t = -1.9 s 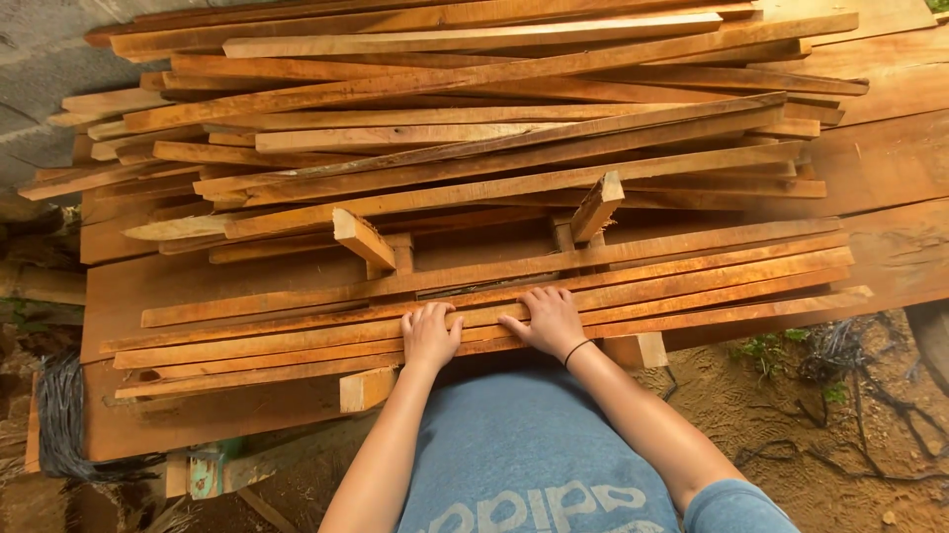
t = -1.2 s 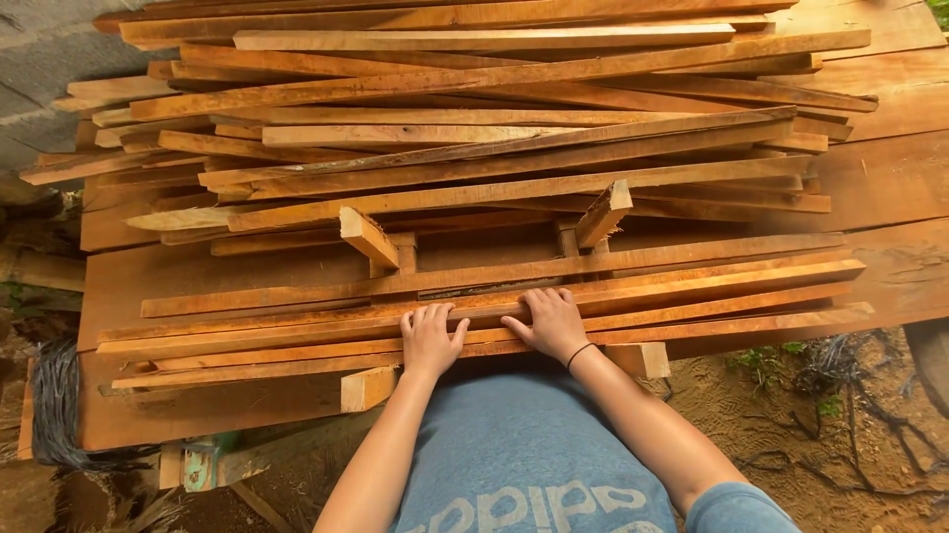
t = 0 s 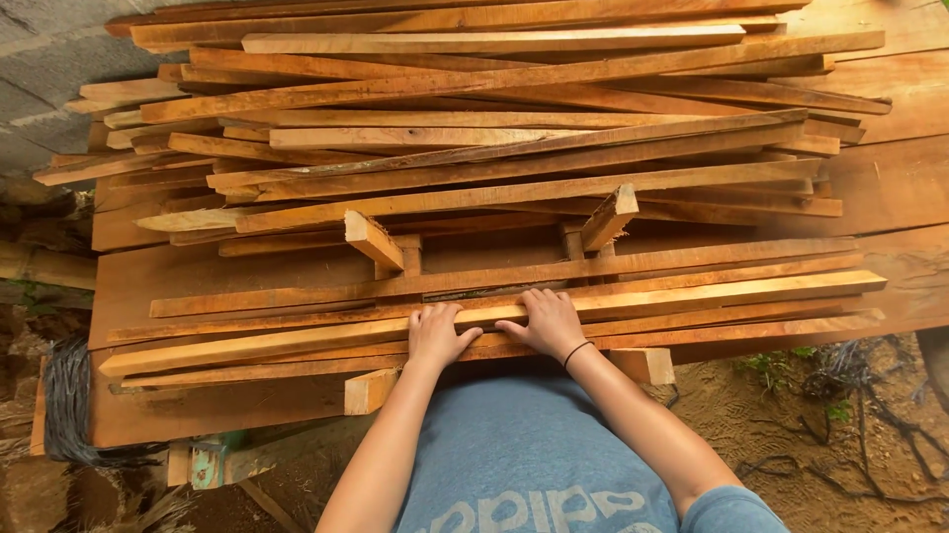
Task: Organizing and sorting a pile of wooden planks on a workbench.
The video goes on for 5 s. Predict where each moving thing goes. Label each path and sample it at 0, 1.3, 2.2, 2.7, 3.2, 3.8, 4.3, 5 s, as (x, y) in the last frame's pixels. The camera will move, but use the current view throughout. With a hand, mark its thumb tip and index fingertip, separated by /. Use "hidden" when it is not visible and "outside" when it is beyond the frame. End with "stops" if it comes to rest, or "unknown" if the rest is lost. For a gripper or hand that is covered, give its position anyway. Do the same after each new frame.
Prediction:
thick orange wooden slat: (492, 315) (495, 288) (482, 269) (482, 269) (482, 269) (482, 269) (484, 265) (488, 278)
left hand: (476, 330)/(459, 309) (453, 304)/(437, 278) (446, 304)/(438, 315) (448, 311)/(441, 320) (455, 310)/(447, 289) stops
right hand: (500, 324)/(522, 305) (499, 300)/(504, 274) (512, 307)/(534, 308) (507, 311)/(532, 310) (513, 310)/(524, 277) (512, 305)/(522, 282) (505, 293)/(524, 250) (500, 295)/(515, 269)

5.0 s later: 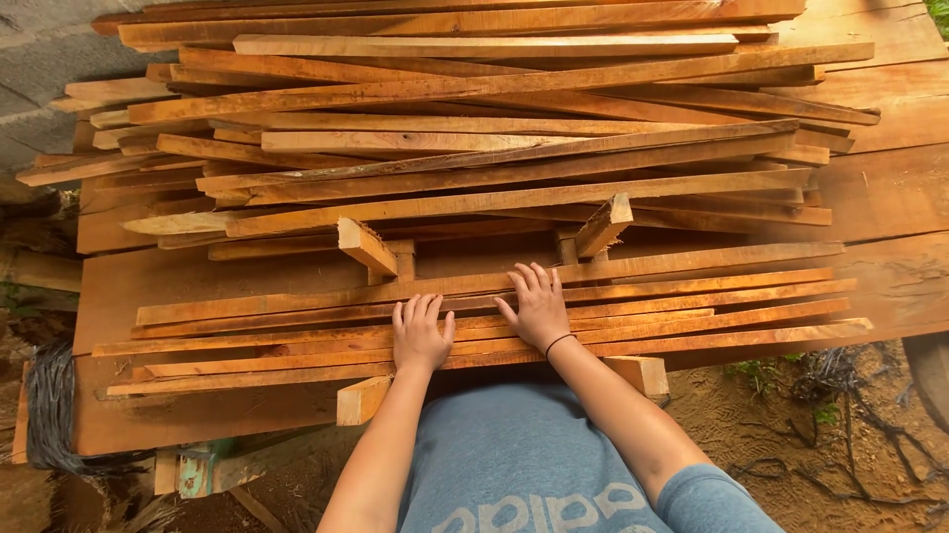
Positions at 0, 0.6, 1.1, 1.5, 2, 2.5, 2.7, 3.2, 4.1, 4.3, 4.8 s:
thick orange wooden slat: (483, 284) (485, 288) (484, 299) (489, 315) (485, 322) stops
left hand: (452, 316)/(440, 299) (451, 316)/(431, 288) (453, 313)/(433, 289) (456, 317)/(442, 305) (458, 320)/(448, 315) (460, 334)/(450, 324) (460, 338)/(449, 327) (457, 334)/(449, 320) (467, 324)/(460, 319) (466, 329)/(465, 319) (469, 339)/(462, 325)
right hand: (496, 301)/(510, 274) (490, 296)/(511, 275) (487, 305)/(500, 286) (497, 327)/(505, 302) (495, 328)/(513, 310) (496, 337)/(514, 317) (497, 337)/(514, 317) (499, 333)/(508, 310) (482, 335)/(501, 311) (485, 339)/(498, 317) (492, 338)/(499, 323)

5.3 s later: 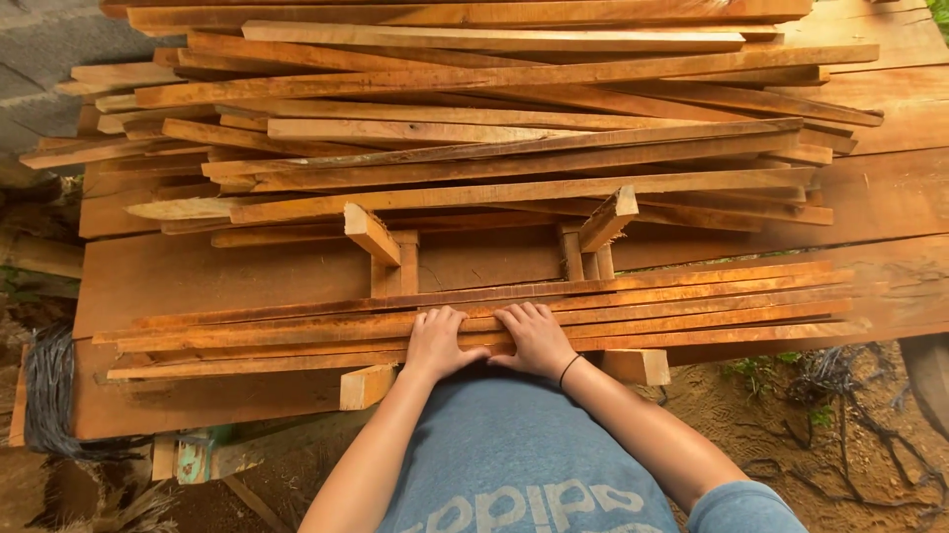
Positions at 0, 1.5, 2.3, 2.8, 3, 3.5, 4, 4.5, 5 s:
thick orange wooden slat: (480, 324) (484, 320) (483, 323) (478, 326) (477, 325) (474, 327) (467, 312) (458, 287) hidden
long straight wooden slat: (480, 295) (485, 304) (483, 308) (478, 309) (477, 309) (472, 312) (463, 299) (456, 275) (482, 255)
reddish-orange wooden slat: (480, 339) (483, 338) (483, 338) (477, 340) (477, 340) (473, 343) (465, 325) (460, 299) (490, 283)
narrow brown wooden slat: (480, 351) (483, 351) (483, 351) (477, 354) (477, 353) (472, 356) (464, 339) (459, 311) (485, 309)
left hand: (484, 353)/(463, 319) (461, 302)/(453, 299) (454, 301)/(447, 312) (458, 308)/(449, 313) (458, 307)/(449, 308) (439, 378)/(467, 368) (449, 347)/(463, 333) (436, 310)/(452, 302) (476, 311)/(459, 280)
right hand: (492, 362)/(497, 313) (500, 317)/(522, 293) (501, 320)/(519, 298) (502, 370)/(504, 294) (514, 364)/(502, 293) (512, 356)/(507, 296) (518, 344)/(502, 279) (510, 313)/(495, 254) (513, 324)/(510, 260)

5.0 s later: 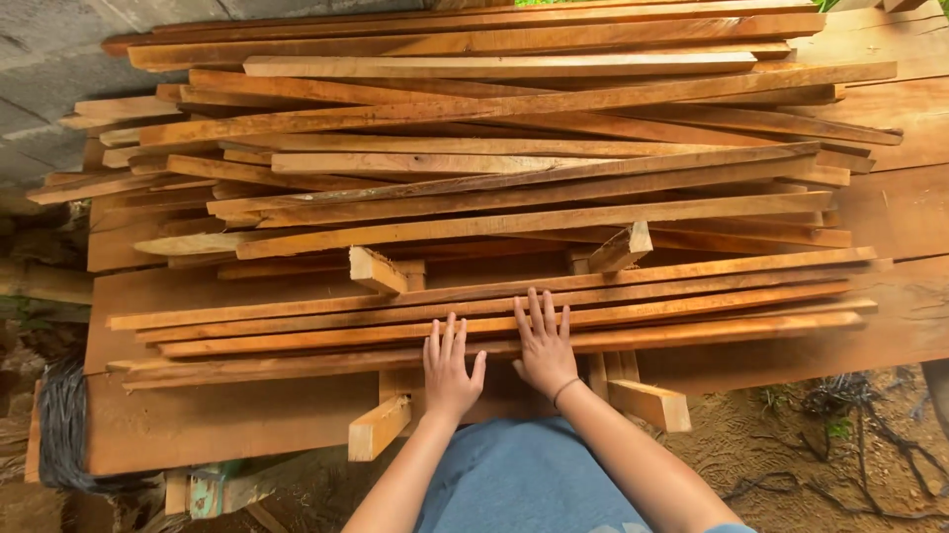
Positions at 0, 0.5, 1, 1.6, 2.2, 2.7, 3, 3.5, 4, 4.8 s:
reddish-orange wooden slat: (497, 323) (508, 334) (499, 327) (499, 327) (499, 327) (499, 327) (499, 327) (499, 327) (500, 327) (501, 351)
narrow brown wooden slat: (492, 349) (499, 367) (492, 370) (494, 381) stops
left hand: (484, 353)/(465, 320) (477, 349)/(463, 327) (484, 379)/(469, 346) (481, 390)/(471, 355) (468, 399)/(468, 381) (485, 392)/(466, 382) (473, 373)/(461, 353) (471, 376)/(460, 353) (466, 361)/(452, 330) (454, 369)/(453, 343)
right hand: (521, 362)/(516, 299) (523, 376)/(528, 322) (526, 381)/(533, 344) (529, 397)/(532, 368) (535, 396)/(534, 378) (519, 392)/(532, 377) (531, 368)/(539, 349) (526, 375)/(539, 349) (532, 352)/(550, 318) (547, 365)/(545, 334)

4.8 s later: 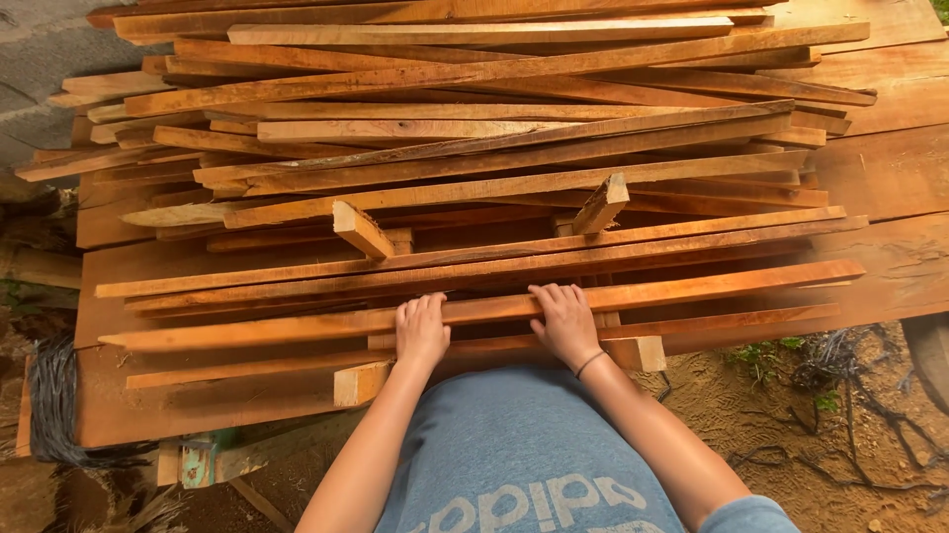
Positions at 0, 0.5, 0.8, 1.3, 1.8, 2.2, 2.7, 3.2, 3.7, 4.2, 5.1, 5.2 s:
reddish-orange wooden slat: (489, 309) (493, 341) (486, 343) (488, 342) (486, 342) stops
pale pointed wooden slat: (479, 306) (479, 306) (479, 306) (479, 306) (479, 306) (479, 307) (477, 320) (475, 330) stops
left hand: (443, 328)/(441, 303) (441, 360)/(448, 336) (447, 359)/(453, 341) (441, 355)/(450, 348) (478, 332)/(454, 343) (460, 309)/(459, 307) (451, 308)/(441, 316) (447, 310)/(439, 333) (449, 312)/(444, 328) (446, 312)/(438, 336) (447, 315)/(445, 307) (450, 315)/(443, 287)
right hand: (534, 322)/(532, 291) (546, 349)/(539, 325) (541, 351)/(533, 330) (544, 350)/(539, 337) (517, 354)/(530, 333) (509, 306)/(517, 295) (512, 305)/(530, 310) (514, 307)/(537, 320) (511, 309)/(532, 318) (519, 305)/(535, 315) (517, 306)/(525, 296) (517, 305)/(527, 270)

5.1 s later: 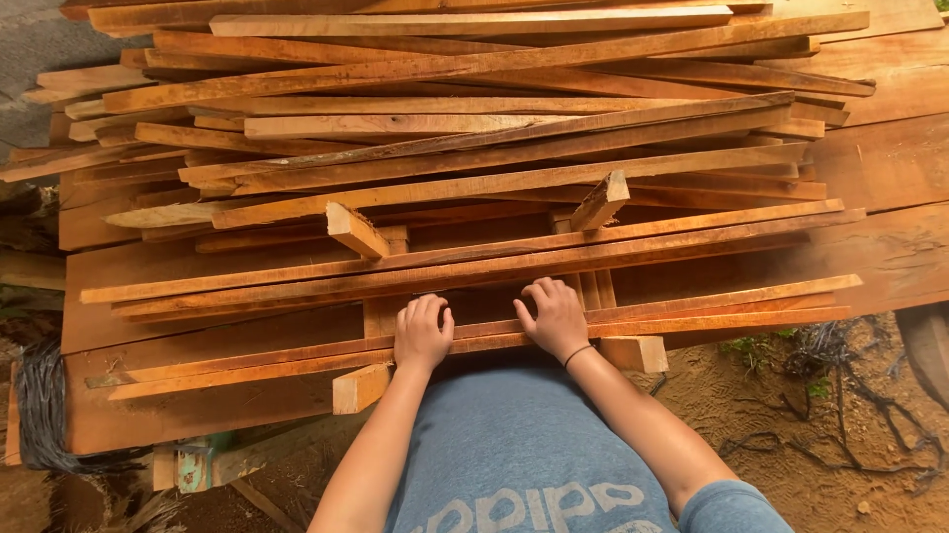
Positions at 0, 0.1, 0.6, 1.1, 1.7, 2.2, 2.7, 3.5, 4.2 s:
thick orange wooden slat: hidden hidden hidden (475, 278) (475, 278) (475, 278) (473, 277) (475, 305) (477, 298)
thin dark-edged wooden slat: (477, 266) (476, 266) (478, 268) (484, 308) (484, 312) stops
left hand: (445, 313)/(444, 305) (449, 313)/(442, 285) (452, 311)/(433, 277) (453, 307)/(441, 293) (451, 309)/(443, 314) (447, 305)/(441, 302) (449, 303)/(435, 282) (447, 302)/(434, 298) (448, 300)/(435, 296)
right hand: (516, 304)/(524, 293) (517, 302)/(527, 267) (508, 304)/(534, 258) (516, 302)/(525, 279) (513, 304)/(528, 303) (512, 305)/(525, 295) (509, 303)/(527, 271) (509, 303)/(529, 288) (510, 305)/(524, 288)

